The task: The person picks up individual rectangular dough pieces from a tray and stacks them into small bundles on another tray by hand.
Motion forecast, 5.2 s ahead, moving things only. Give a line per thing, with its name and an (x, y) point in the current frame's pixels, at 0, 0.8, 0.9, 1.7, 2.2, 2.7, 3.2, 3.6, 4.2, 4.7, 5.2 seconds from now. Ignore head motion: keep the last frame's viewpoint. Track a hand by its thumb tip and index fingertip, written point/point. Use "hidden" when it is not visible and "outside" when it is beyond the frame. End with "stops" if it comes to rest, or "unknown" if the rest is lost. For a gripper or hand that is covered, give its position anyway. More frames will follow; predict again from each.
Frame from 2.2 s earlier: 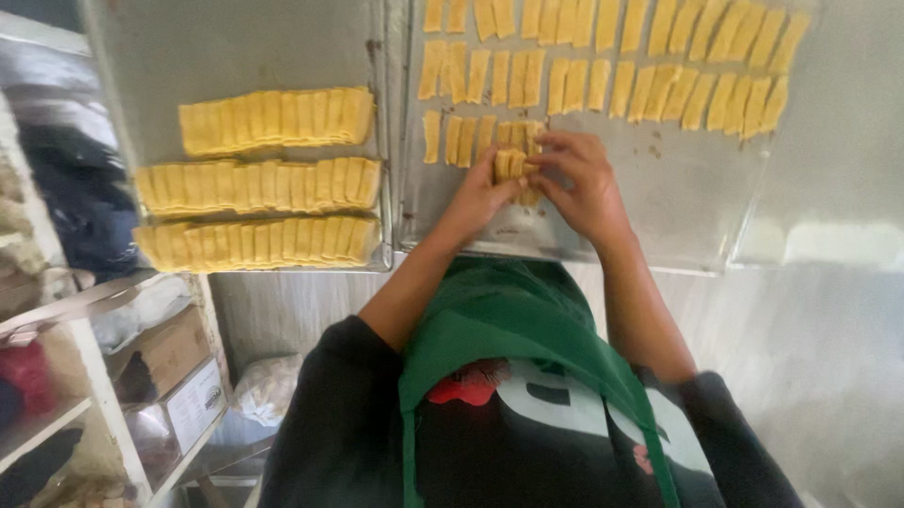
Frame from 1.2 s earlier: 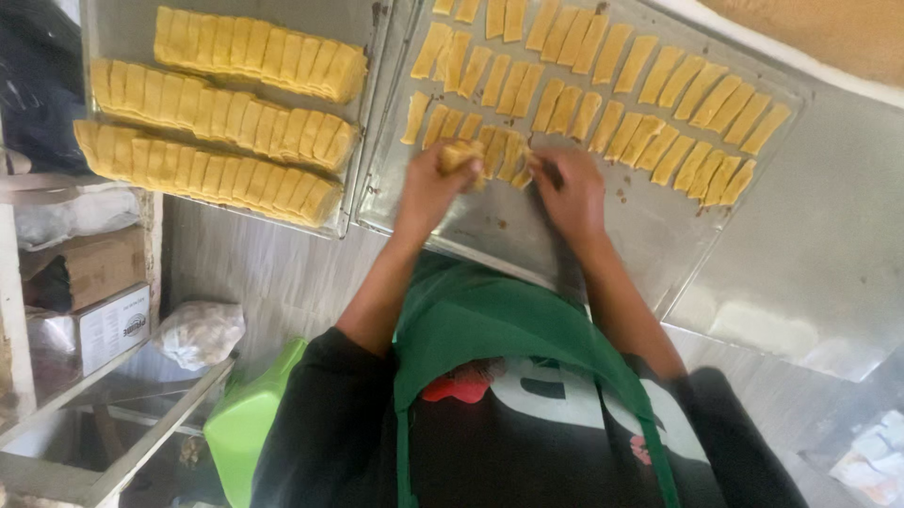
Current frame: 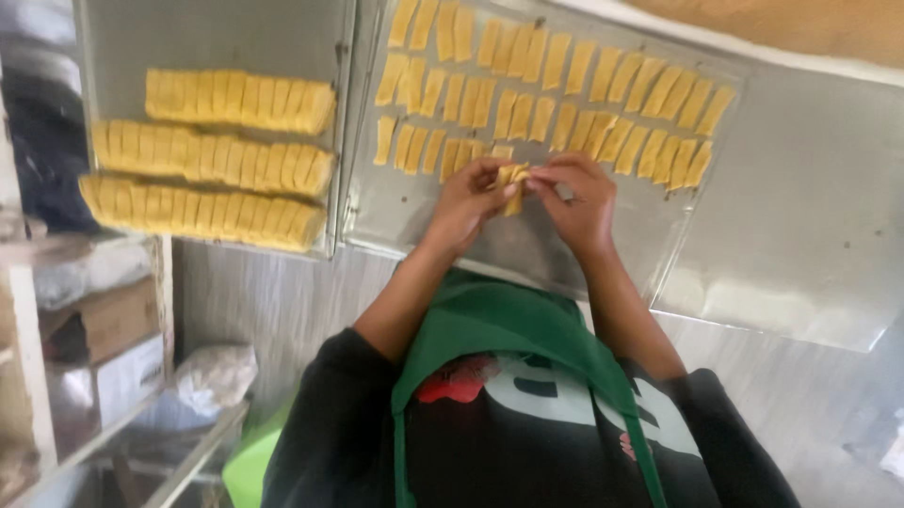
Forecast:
small bundle of yellow dough strips: (511, 186) (508, 194) (508, 196) (512, 206) (502, 187) hidden hidden hidden hidden hidden hidden
thick bundle of yellow dough strips: (174, 95) (174, 95) (174, 95) (174, 95) (174, 95) (174, 95) (174, 95) (293, 111) (355, 116) (307, 164) (508, 194)
yellow dough strip: (524, 176) (429, 176) stops
yellow dough strip: hidden (532, 187) (534, 188) hidden hidden hidden hidden (447, 181) stops
yellow dough strip: hidden hidden hidden (531, 184) (469, 180) stops
yellow dough strip: hidden hidden hidden hidden (566, 197) (690, 215) stops
left hand: (510, 195)/(510, 171) (515, 208)/(508, 182) (513, 205)/(511, 181) (506, 189)/(508, 180) (489, 180)/(493, 161) (509, 198)/(518, 178) (184, 41)/(145, 16) (328, 110)/(307, 106) (372, 124)/(345, 92) (338, 176)/(336, 129) (521, 215)/(516, 171)
right hand: (532, 190)/(536, 178) (542, 192)/(540, 178) (541, 188)/(541, 167) (531, 186)/(537, 168) (549, 193)/(554, 187) (557, 196)/(563, 180) (571, 133)/(571, 122) (464, 183)/(457, 168) (382, 177)/(383, 146) (426, 154)/(418, 127) (538, 192)/(547, 179)

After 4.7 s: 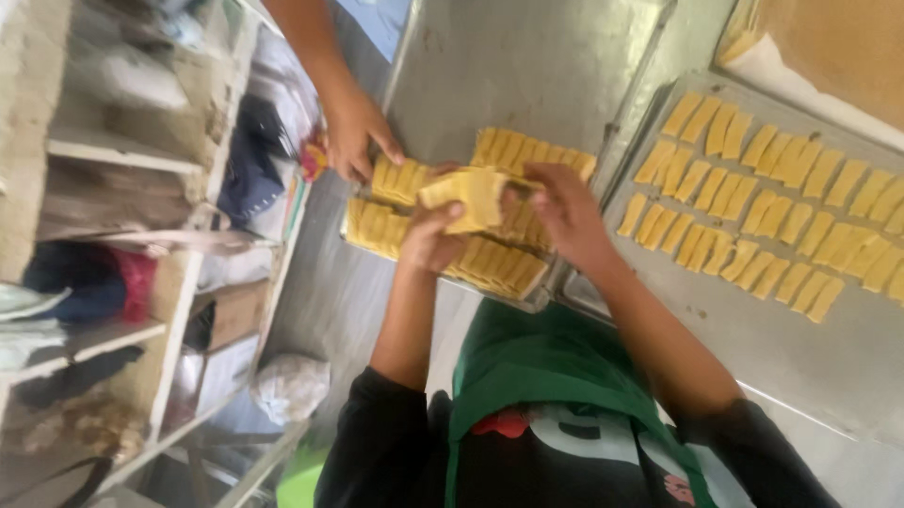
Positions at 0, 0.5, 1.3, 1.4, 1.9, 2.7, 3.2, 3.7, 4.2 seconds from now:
thick bundle of yellow dough strips: (466, 199) (615, 239) (602, 254) (596, 249) (619, 256) (630, 266) (629, 268) (609, 262) (536, 215)
yellow dough strip: hidden hidden (673, 250) (673, 276) hidden hidden (806, 266) stops
yellow dough strip: hidden hidden hidden hidden (687, 259) (822, 267) stops
yellow dough strip: hidden hidden hidden hidden hidden (717, 259) (833, 275) stops
yellow dough strip: hidden hidden hidden hidden hidden hidden (734, 282) (849, 286) (849, 286)
yellow dough strip: hidden hidden hidden hidden hidden hidden hidden (689, 259) (646, 272)
left hand: (458, 208)/(457, 166) (615, 258)/(614, 217) (598, 271)/(594, 234) (590, 269)/(587, 232) (614, 273)/(611, 235) (618, 287)/(622, 250) (620, 287)/(621, 251) (606, 268)/(606, 236) (538, 229)/(529, 196)
right hand: (536, 195)/(528, 170) (641, 239)/(655, 228) (637, 274)/(649, 265) (633, 281)/(644, 276) (652, 277)/(665, 271) (664, 271)/(672, 260) (666, 287)/(678, 281) (643, 274)/(654, 262) (625, 279)/(635, 268)

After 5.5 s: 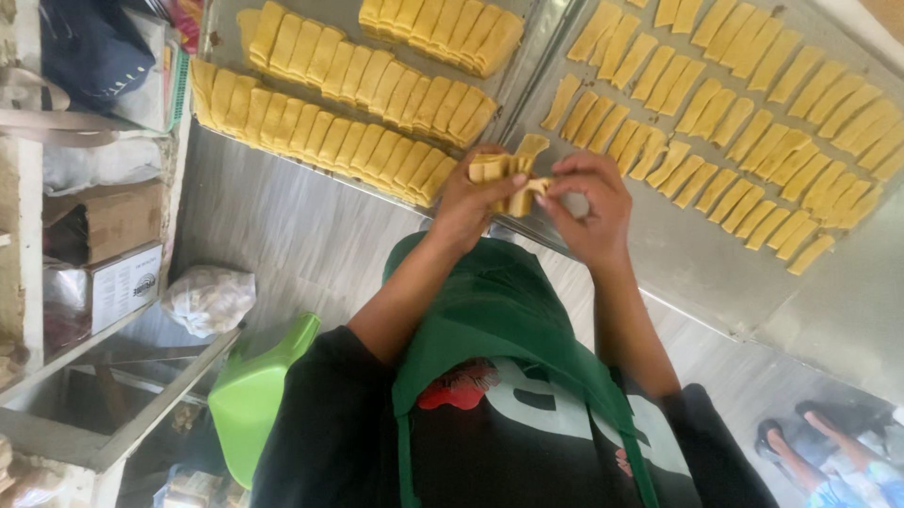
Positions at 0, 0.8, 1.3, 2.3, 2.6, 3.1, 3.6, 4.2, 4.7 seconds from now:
thick bundle of yellow dough strips: (496, 178) (503, 175) (513, 189) (504, 192) (466, 176) (501, 197) (506, 173) (491, 154) (518, 178)
yellow dough strip: (538, 186) (571, 169) (551, 168) stops
yellow dough strip: hidden hidden hidden (554, 203) (533, 218) (593, 197) (625, 197) stops
yellow dough strip: hidden hidden hidden hidden hidden hidden (620, 240) (628, 204) (628, 204)
yellow dough strip: hidden hidden hidden hidden hidden hidden hidden (588, 245) (612, 192)
left hand: (516, 178)/(507, 152) (519, 184)/(509, 155) (527, 191)/(517, 166) (522, 192)/(524, 171) (490, 172)/(479, 156) (520, 202)/(513, 178) (515, 173)/(516, 158) (509, 155)/(511, 138) (530, 202)/(528, 168)
right hand: (542, 203)/(555, 197) (560, 171)/(561, 157) (555, 184)/(560, 166) (538, 188)/(556, 182) (538, 194)/(547, 183) (561, 178)/(569, 162) (560, 211)/(573, 205) (554, 238)/(563, 228) (566, 200)/(578, 176)

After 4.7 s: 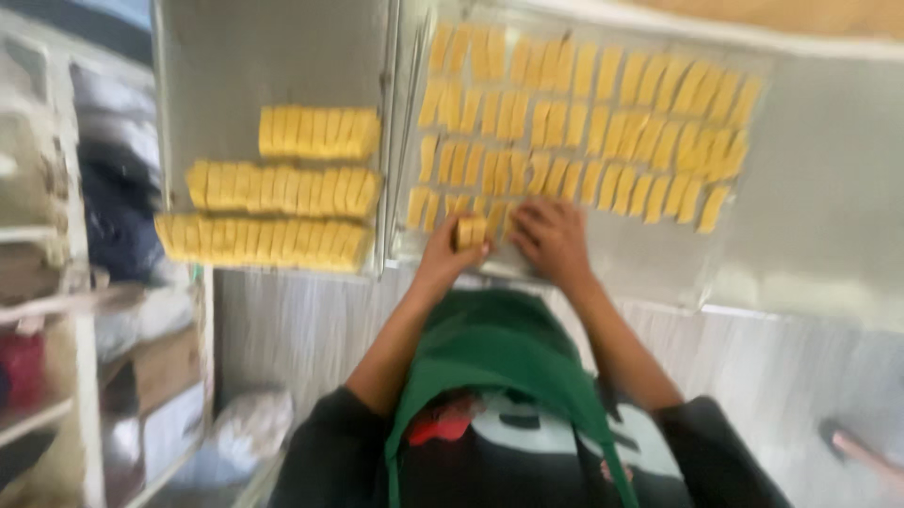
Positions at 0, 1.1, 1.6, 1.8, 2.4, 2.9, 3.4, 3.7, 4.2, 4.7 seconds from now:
thick bundle of yellow dough strips: (470, 231) (457, 208) (489, 236) (481, 233) (465, 232) (487, 246) (482, 223) (502, 237) (485, 211) (543, 245)
yellow dough strip: (511, 222) (468, 226) stops
yellow dough strip: hidden (507, 246) (500, 230) stops
yellow dough strip: hidden hidden hidden hidden (519, 261) (544, 235) (520, 228) stops
yellow dough strip: hidden hidden hidden hidden hidden hidden (515, 262) (540, 240) (532, 225) (532, 225)
yellow dough strip: hidden hidden hidden hidden hidden hidden hidden hidden (546, 245) (510, 245)
left hand: (486, 249)/(478, 220) (473, 208)/(462, 193) (498, 234)/(495, 216) (492, 231)/(488, 216) (480, 226)/(476, 214) (497, 245)/(497, 228) (485, 218)/(489, 206) (505, 231)/(507, 216) (494, 230)/(499, 194) (549, 245)/(560, 216)
right hand: (515, 238)/(518, 216) (520, 247)/(527, 243) (527, 247)/(535, 238) (533, 243)/(532, 235) (525, 256)/(529, 248) (536, 225)/(539, 212) (528, 271)/(532, 263) (547, 229)/(550, 214) (546, 241)/(546, 225) (556, 244)/(568, 232)

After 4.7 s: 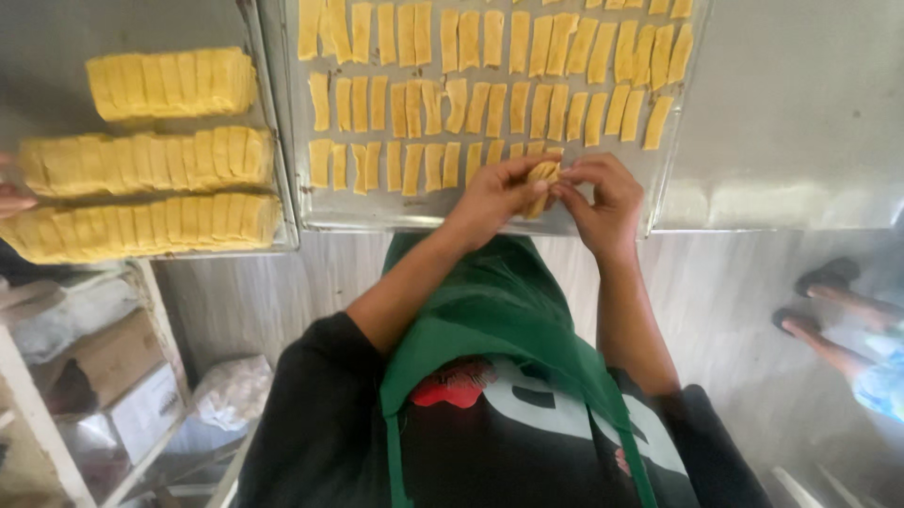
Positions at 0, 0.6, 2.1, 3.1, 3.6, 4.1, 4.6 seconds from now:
thick bundle of yellow dough strips: (540, 185) (482, 168) (509, 184) (547, 188) hidden hidden hidden
short bundle of yellow dough strips: (131, 86) (131, 86) (131, 86) (131, 86) (131, 86) (131, 86) (315, 79)
yellow dough strip: (511, 179) (456, 179) (456, 179) (456, 179) hidden hidden hidden
yellow dough strip: (555, 178) (516, 211) (480, 170) (480, 170) hidden hidden hidden
left hand: (548, 184)/(559, 151) (483, 162)/(486, 141) (512, 191)/(512, 173) (546, 213)/(547, 154) (366, 155)/(351, 126) (239, 54)/(225, 61) (298, 82)/(273, 51)
right hand: (555, 183)/(568, 169) (536, 201)/(542, 195) (543, 172)/(545, 160) (564, 199)/(568, 180) (588, 183)/(587, 172) (344, 126)/(336, 109) (304, 99)/(299, 77)

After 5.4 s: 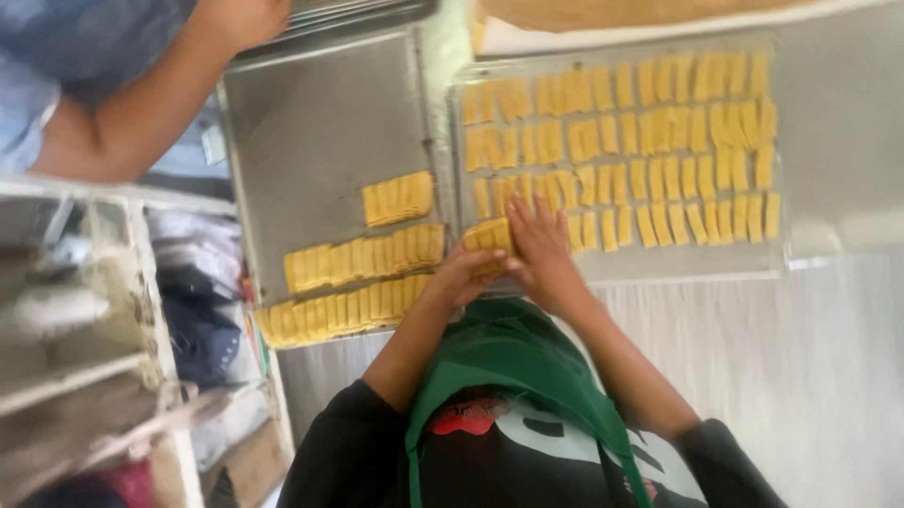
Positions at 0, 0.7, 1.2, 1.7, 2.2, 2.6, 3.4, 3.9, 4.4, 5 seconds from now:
short bundle of yellow dough strips: (487, 243) (590, 187) (577, 179) (597, 176) (639, 215) (663, 215) (675, 213) (685, 209) (730, 218) (453, 197)
yellow dough strip: hidden hidden hidden (574, 249) (604, 261) hidden hidden hidden hidden hidden
yellow dough strip: hidden hidden hidden hidden hidden hidden (586, 250) (567, 270) (593, 266) (622, 262)
yellow dough strip: hidden hidden hidden hidden hidden hidden hidden hidden (604, 259) (681, 264)
left hand: (504, 249)/(511, 222) (564, 232)/(561, 216) (546, 250)/(549, 228) (558, 238)/(555, 224) (581, 268)/(581, 252) (585, 269)/(590, 248) (584, 266)/(591, 246) (577, 248)/(575, 226) (602, 248)/(604, 239) (434, 233)/(422, 214)
right hand: (506, 251)/(511, 199) (593, 243)/(610, 240) (574, 246)/(589, 228) (578, 261)/(595, 258) (606, 268)/(615, 253) (605, 270)/(621, 249) (605, 262)/(620, 247) (609, 275)/(621, 270) (616, 278)/(630, 268) (726, 275)/(737, 265)

